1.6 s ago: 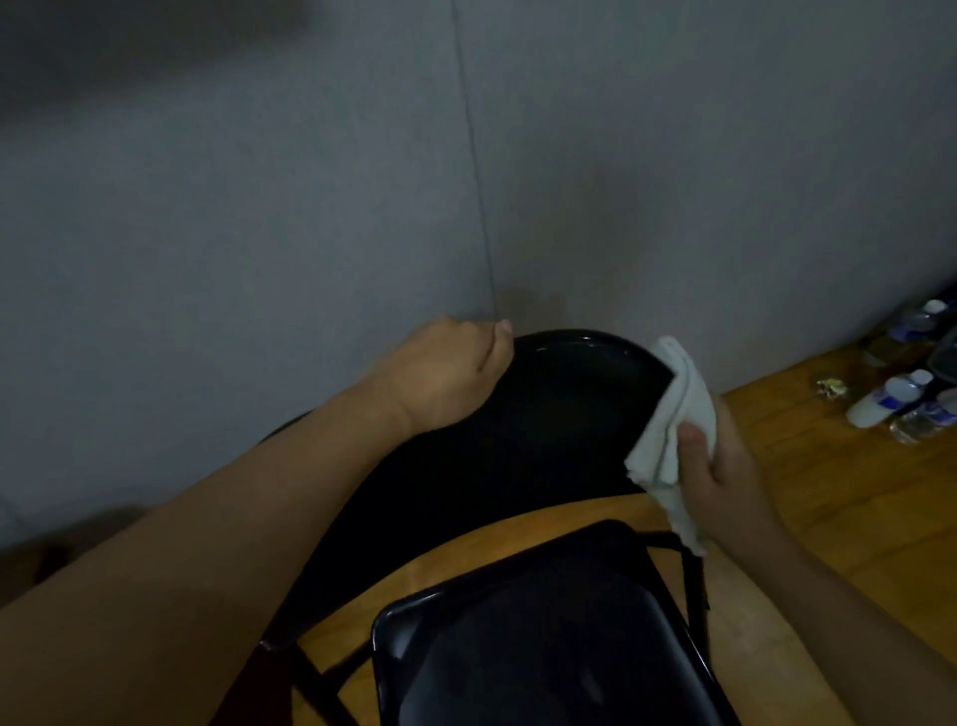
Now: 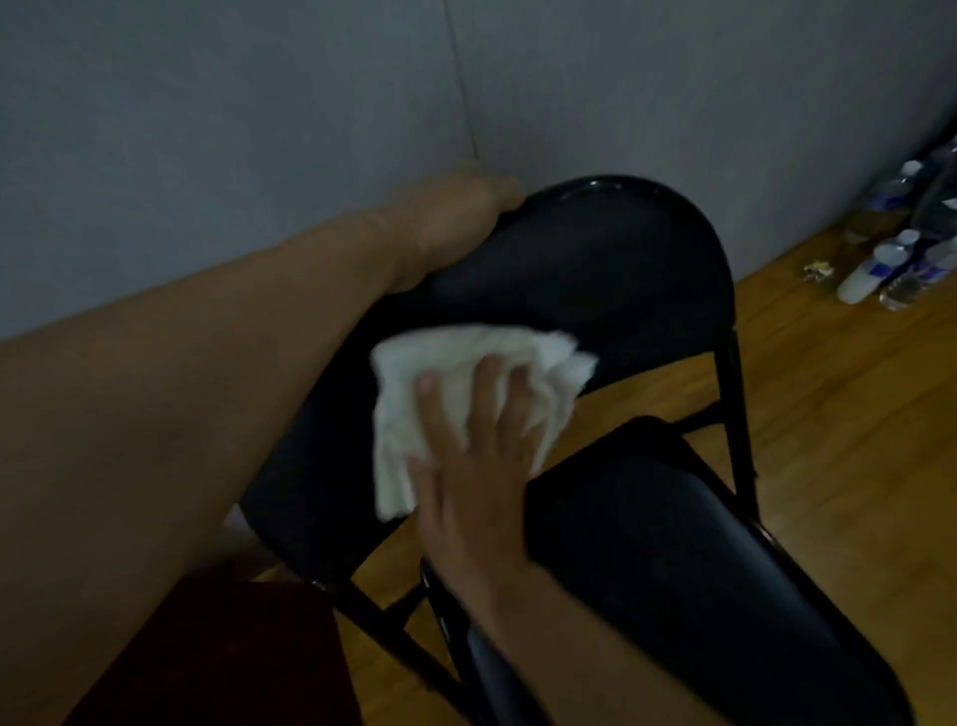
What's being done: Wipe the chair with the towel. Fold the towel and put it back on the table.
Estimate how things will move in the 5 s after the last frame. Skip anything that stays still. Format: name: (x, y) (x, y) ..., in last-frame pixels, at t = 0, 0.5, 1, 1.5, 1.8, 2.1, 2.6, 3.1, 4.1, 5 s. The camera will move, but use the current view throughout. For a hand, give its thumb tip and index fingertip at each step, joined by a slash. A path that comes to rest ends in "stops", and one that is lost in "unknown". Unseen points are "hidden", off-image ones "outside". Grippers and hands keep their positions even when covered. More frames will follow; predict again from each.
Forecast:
white towel: (468, 401) (310, 477) (340, 319) (622, 209) (466, 254) (345, 311) (604, 200) (735, 118) hidden hidden
right hand: (414, 434)/(435, 363) (236, 553)/(226, 487) (273, 348)/(305, 316) (612, 126)/(608, 176) (381, 234)/(426, 251) (285, 391)/(274, 314) (588, 212)/(598, 163) outside/(703, 35) unknown

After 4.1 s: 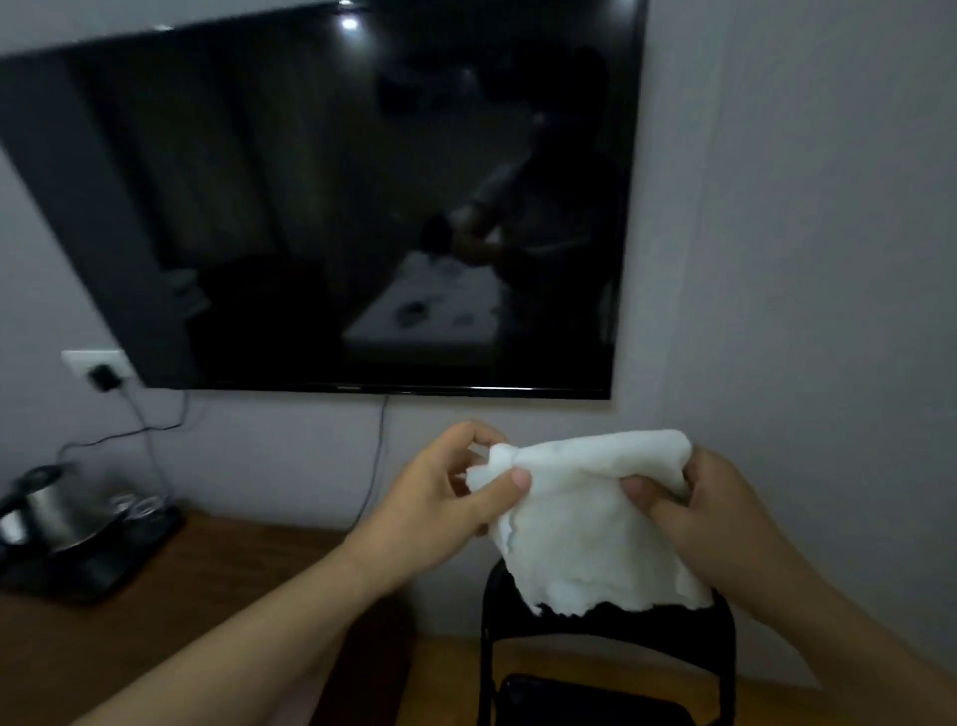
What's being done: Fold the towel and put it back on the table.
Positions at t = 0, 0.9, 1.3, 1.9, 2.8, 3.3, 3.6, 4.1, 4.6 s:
white towel: (591, 521) outside outside outside outside outside outside outside outside
left hand: (527, 477)/(513, 457) outside outside outside outside outside outside outside outside
right hand: (625, 477)/(618, 464) outside outside outside outside outside outside outside outside

